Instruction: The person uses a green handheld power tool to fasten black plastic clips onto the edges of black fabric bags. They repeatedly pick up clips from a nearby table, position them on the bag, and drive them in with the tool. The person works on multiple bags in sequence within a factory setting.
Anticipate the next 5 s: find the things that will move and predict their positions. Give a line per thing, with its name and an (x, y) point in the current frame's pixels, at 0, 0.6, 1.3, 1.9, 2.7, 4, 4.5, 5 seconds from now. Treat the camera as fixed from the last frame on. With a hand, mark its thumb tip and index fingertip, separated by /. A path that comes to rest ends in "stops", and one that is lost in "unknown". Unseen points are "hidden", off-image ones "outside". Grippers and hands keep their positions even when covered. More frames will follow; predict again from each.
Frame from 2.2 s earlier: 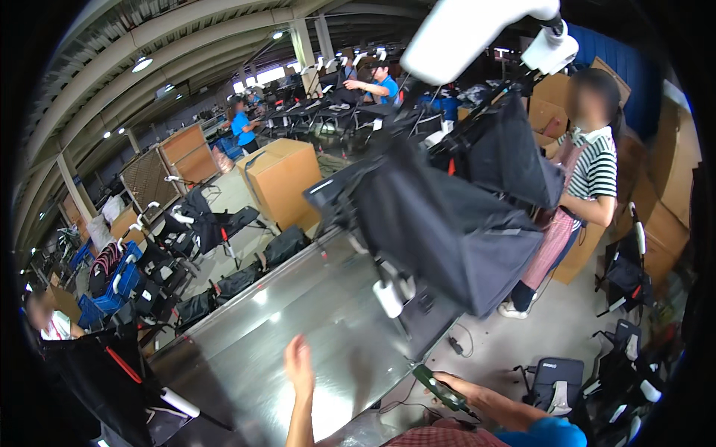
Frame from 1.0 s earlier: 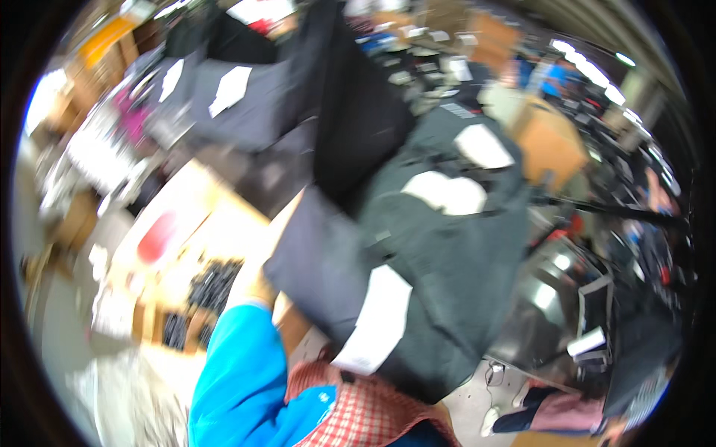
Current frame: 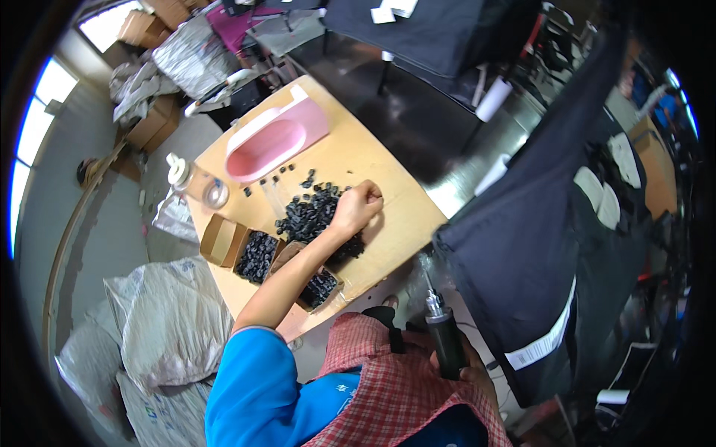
green electric screwdriver: (444, 339) (430, 345) (426, 350) (423, 348) (409, 332) (544, 431) (562, 424) (575, 421)
black fabric stroller with foam-wrapped handles: (571, 240) (571, 240) (571, 240) (571, 240) (571, 240) (597, 251) (626, 281) (633, 265)
small dark screw: hidden (400, 269) (396, 285) (398, 277) (380, 243) (603, 398) (614, 380) (626, 389)
black plastic clip: hidden hidden hidden (311, 187) (377, 226) (599, 400) (610, 382) (624, 389)
left hand: (379, 204)/(377, 202) (394, 259)/(402, 267) (399, 276)/(394, 286) (313, 192)/(312, 185) (369, 228)/(374, 223) (597, 241)/(604, 256) (574, 340)/(587, 328) (620, 337)/(617, 326)
right hand: (462, 373)/(439, 331) (442, 383)/(429, 328) (427, 395)/(429, 331) (426, 394)/(423, 337) (412, 388)/(413, 313) outside/(560, 416) outside/(574, 405) outside/(585, 404)

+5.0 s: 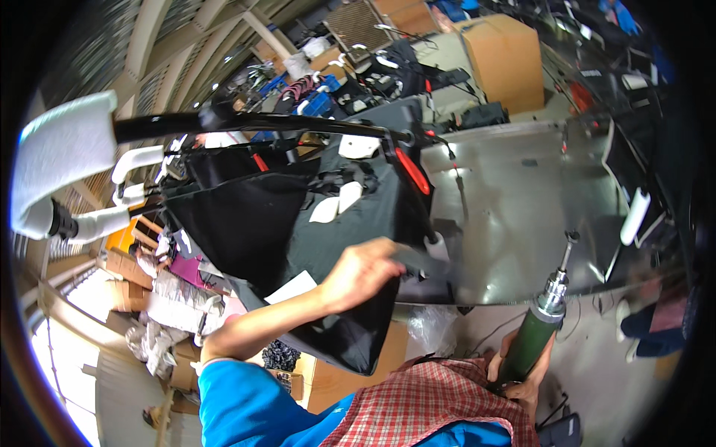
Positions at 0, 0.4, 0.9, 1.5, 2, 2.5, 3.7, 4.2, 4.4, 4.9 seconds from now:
green electric screwdriver: (531, 339) (495, 315) (483, 307) (473, 303) (375, 156) (338, 173) (406, 282) (372, 293) (362, 292) (307, 298)
black fabric stroller with foam-wrapped handles: (330, 229) (332, 238) (338, 233) (300, 234) (275, 241) (296, 239) (304, 233) (309, 226) (307, 227) (302, 224)
small dark screw: (574, 234) (511, 200) (501, 191) (487, 179) hidden hidden hidden hidden hidden hidden
black plastic clip: (572, 238) (510, 206) (496, 200) (487, 185) hidden hidden (292, 149) (286, 153) (286, 147) (269, 147)
left hand: (394, 262)/(403, 254) (290, 215)/(287, 230) (310, 217)/(312, 222) (353, 115)/(341, 106) (273, 41)/(323, 110) (255, 127)/(274, 85) (284, 145)/(279, 117) (281, 144)/(276, 115) (281, 146)/(268, 110) (268, 149)/(254, 116)
right hand: (496, 396)/(539, 308) (475, 372)/(503, 284) (463, 360)/(496, 275) (453, 353)/(495, 263) (389, 186)/(383, 124) (341, 206)/(341, 112) (379, 347)/(424, 232) (367, 382)/(386, 241) (351, 378)/(381, 245) (291, 359)/(320, 294)

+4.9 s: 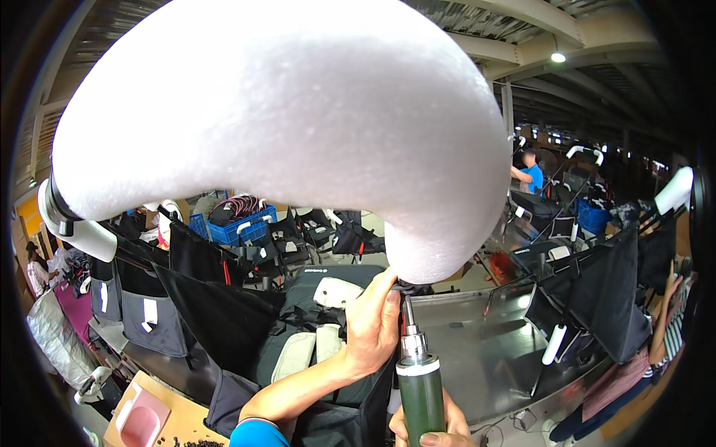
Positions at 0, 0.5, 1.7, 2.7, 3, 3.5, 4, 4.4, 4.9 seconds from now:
green electric screwdriver: (421, 397) (452, 406) (338, 422) (400, 444) (429, 422) (425, 296) (432, 286) stops
small black fastener: hidden hidden outside (336, 397) (415, 355) hidden hidden hidden hidden
left hand: (397, 291)/(399, 264) (414, 287)/(412, 256) outside (332, 391)/(330, 391) (408, 375)/(409, 346) (395, 331)/(378, 294) (386, 302)/(394, 279) (400, 315)/(390, 289) (393, 301)/(389, 301)
right hand: (427, 438)/(413, 398) (500, 433)/(432, 445) outside/(328, 404) outside/(393, 415) outside/(429, 388) (392, 314)/(452, 271) (420, 289)/(446, 241) (418, 288)/(445, 238) (416, 297)/(434, 246)

